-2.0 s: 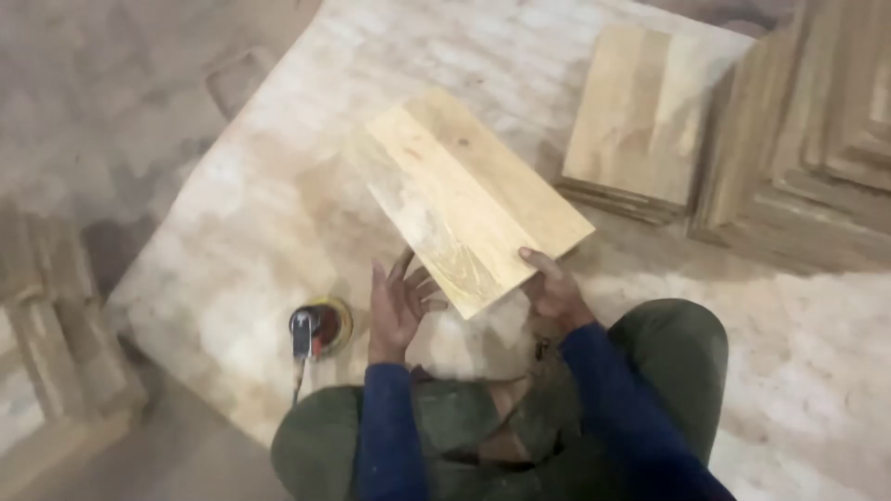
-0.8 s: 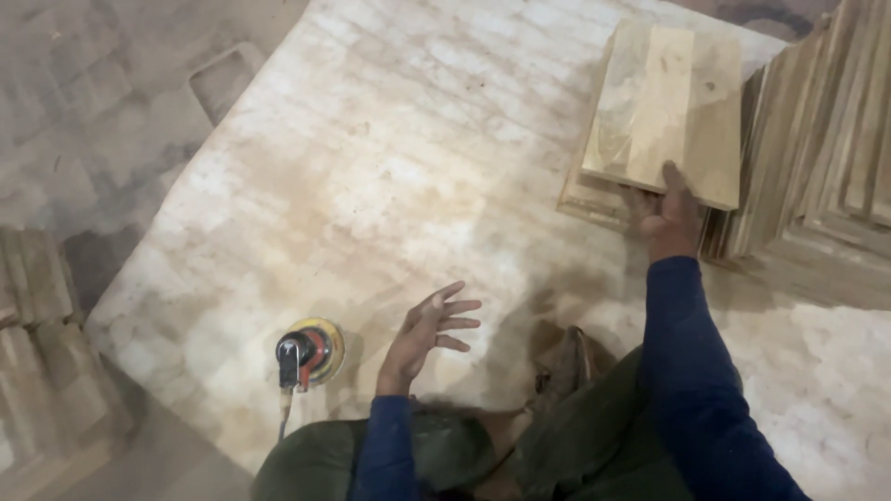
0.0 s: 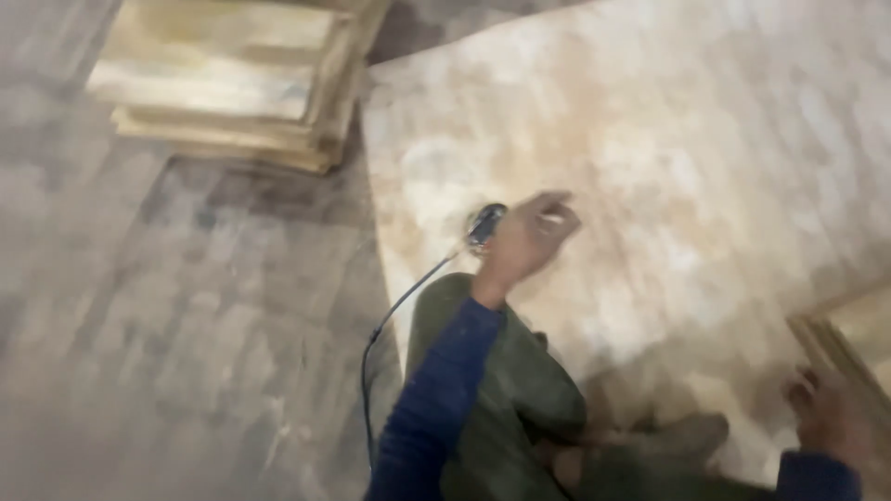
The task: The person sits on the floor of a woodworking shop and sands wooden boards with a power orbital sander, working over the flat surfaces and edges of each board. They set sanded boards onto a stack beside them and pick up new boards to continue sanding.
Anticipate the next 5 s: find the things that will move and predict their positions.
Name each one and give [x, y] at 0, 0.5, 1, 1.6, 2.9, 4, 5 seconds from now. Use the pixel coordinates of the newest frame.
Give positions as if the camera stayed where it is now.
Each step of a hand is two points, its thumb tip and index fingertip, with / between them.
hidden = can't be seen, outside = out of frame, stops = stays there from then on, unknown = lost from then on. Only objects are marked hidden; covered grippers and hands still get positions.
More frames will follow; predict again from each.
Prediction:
yellow and gray streaked wooden board: [216, 58] [178, 74] [182, 90] [199, 121] [656, 280] [649, 281] [646, 280]
orbital sander with yellow pad: [487, 228] [487, 228] [487, 228] [487, 228] [487, 228] [501, 252] [489, 230]
left hand: [577, 221]/[566, 197] [292, 110]/[290, 132] [263, 127]/[255, 137] [289, 197]/[293, 190] [641, 365]/[642, 360] [523, 245]/[518, 225] [514, 234]/[511, 214]
right hand: [788, 384]/[800, 374] [717, 368]/[715, 368] [713, 362]/[715, 367] [700, 363]/[699, 362] [729, 345]/[714, 323] [735, 338]/[732, 334] [700, 330]/[703, 329]

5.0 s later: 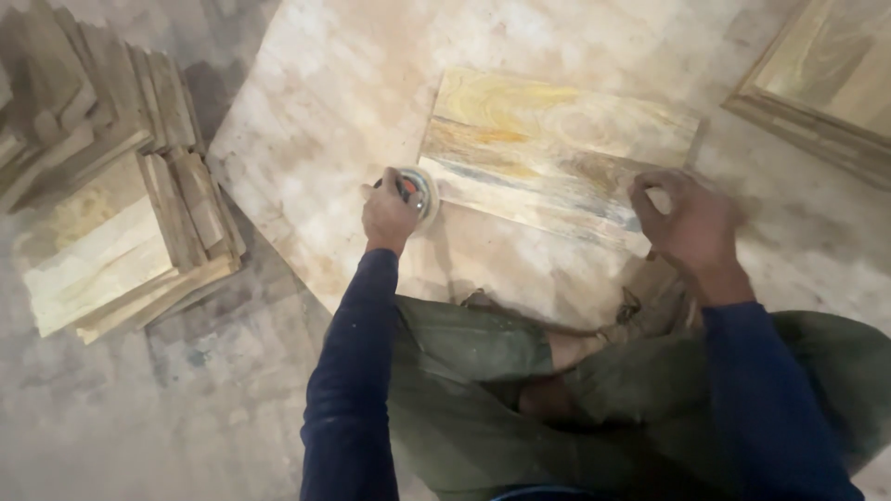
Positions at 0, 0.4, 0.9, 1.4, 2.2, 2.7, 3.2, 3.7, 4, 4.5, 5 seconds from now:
orbital sander with yellow pad: [409, 196] [415, 189] [414, 182] [433, 185] [454, 184] [444, 106] [611, 96] [645, 168] [627, 169] [629, 166] [638, 169]
left hand: [419, 196]/[401, 181] [425, 188]/[406, 172] [424, 181]/[403, 164] [444, 183]/[425, 170] [468, 185]/[448, 165] [457, 95]/[436, 80] [635, 96]/[626, 61] [666, 172]/[673, 148] [653, 174]/[643, 151] [657, 172]/[648, 150] [664, 179]/[659, 159]
right hand: [634, 189]/[641, 182] [631, 189]/[635, 187] [634, 188]/[639, 180] [632, 189]/[636, 180] [630, 196]/[636, 188] [656, 179]/[666, 167] [801, 119]/[805, 116] [812, 112]/[818, 109] [811, 117]/[810, 114] stops

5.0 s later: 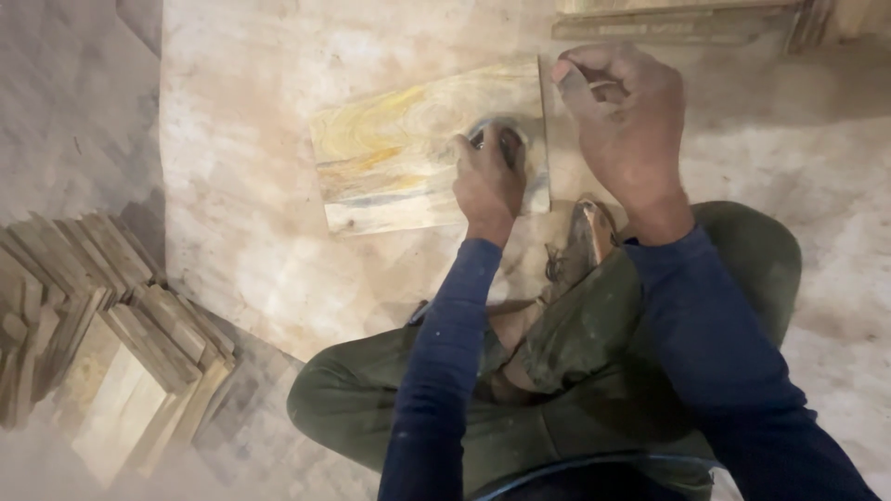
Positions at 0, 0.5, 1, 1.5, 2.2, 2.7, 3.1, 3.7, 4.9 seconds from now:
orbital sander with yellow pad: [498, 147] [464, 144] [499, 181] [481, 71] [499, 183] [474, 74] [339, 120] [380, 112] [417, 133]
left hand: [521, 148]/[506, 133] [483, 140]/[454, 120] [519, 185]/[504, 167] [503, 63]/[478, 43] [514, 187]/[506, 162] [486, 77]/[470, 45] [352, 110]/[321, 95] [388, 103]/[358, 86] [429, 129]/[419, 109]
right hand: [560, 67]/[566, 61] [563, 65]/[568, 57] [553, 72]/[558, 63] [553, 68]/[558, 54] [546, 74]/[549, 66] [502, 162]/[504, 154] [446, 214]/[450, 201] [483, 132]/[490, 132] [501, 106]/[502, 102]

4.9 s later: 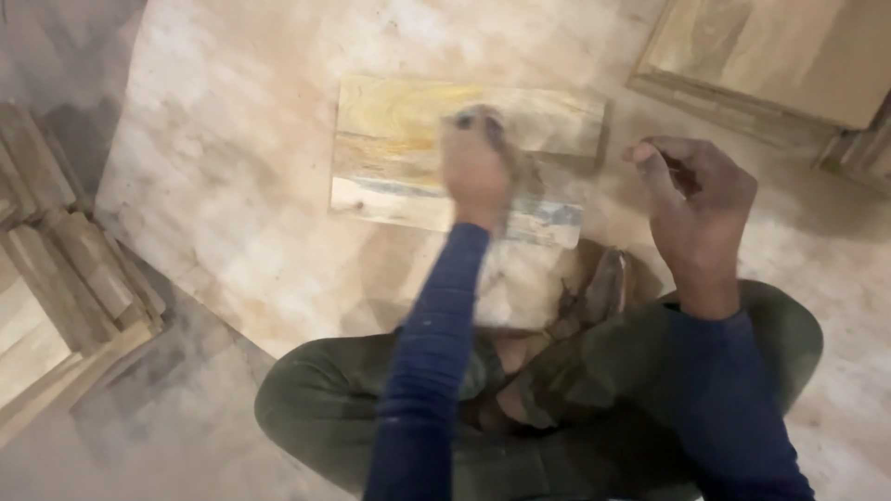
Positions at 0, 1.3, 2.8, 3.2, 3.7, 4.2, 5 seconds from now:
orbital sander with yellow pad: [480, 135] [558, 187] [511, 227] [371, 204] [350, 103] [553, 92] [572, 138]
left hand: [495, 135]/[491, 112] [579, 185]/[574, 163] [533, 240]/[527, 209] [381, 200]/[352, 181] [367, 94]/[340, 78] [579, 99]/[569, 61] [597, 139]/[599, 109]
right hand: [645, 152]/[644, 148] [657, 143]/[650, 141] [659, 139]/[653, 132] [637, 152]/[632, 154] [622, 141]/[626, 141] [693, 108]/[690, 107] [686, 126]/[684, 121]

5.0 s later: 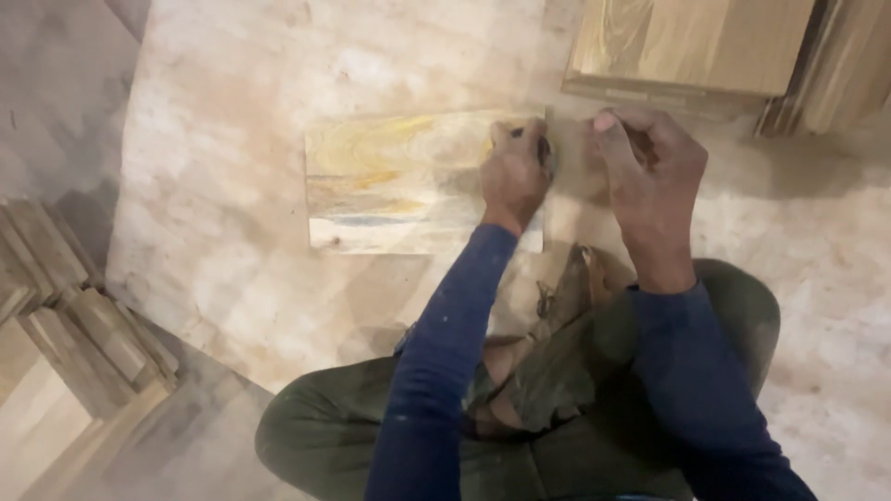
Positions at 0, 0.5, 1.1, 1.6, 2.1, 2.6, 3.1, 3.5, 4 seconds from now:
orbital sander with yellow pad: [525, 150] [528, 171] [513, 189] [386, 126] [303, 196] [332, 230] [379, 128] [523, 140] [445, 249]
left hand: [548, 148]/[544, 121] [544, 173]/[547, 143] [532, 194]/[536, 163] [409, 125]/[384, 98] [317, 186]/[292, 181] [343, 220]/[315, 219] [396, 117]/[374, 109] [539, 141]/[533, 112] [464, 241]/[457, 224]
right hand: [602, 125]/[602, 121] [597, 120]/[597, 119] [571, 137]/[569, 136] [560, 141]/[565, 141] [558, 145]/[559, 143] [569, 153]/[564, 150] [597, 127]/[594, 126] [621, 127]/[616, 129] [631, 131]/[625, 132]

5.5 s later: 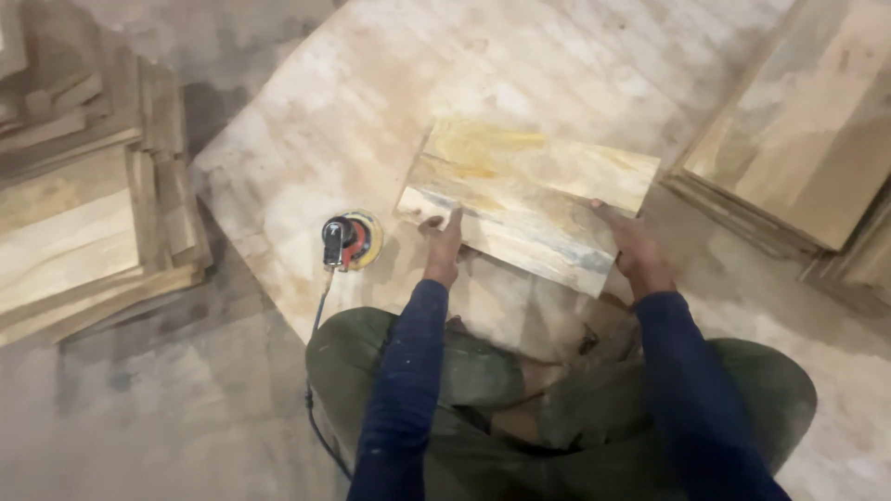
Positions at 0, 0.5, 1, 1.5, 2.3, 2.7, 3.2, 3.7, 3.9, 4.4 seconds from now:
orbital sander with yellow pad: [349, 239] [349, 239] [349, 239] [349, 239] [349, 239] [349, 239] [349, 239] [378, 221] [380, 221] [456, 210]
left hand: [460, 209]/[443, 216] [447, 208]/[458, 201] [474, 232]/[480, 228] [515, 263]/[515, 270] [543, 329]/[544, 323] [526, 363]/[523, 357] [517, 344]/[508, 328] [400, 213]/[362, 190] [400, 207]/[370, 190] [476, 206]/[464, 181]
right hand: [618, 231]/[592, 201] [574, 259]/[543, 240] [592, 248]/[622, 203] [594, 260]/[606, 243] [549, 336]/[558, 318] [535, 355]/[540, 341] [536, 353]/[540, 333] [562, 305]/[560, 291] [553, 299]/[551, 284] [548, 306]/[544, 305]

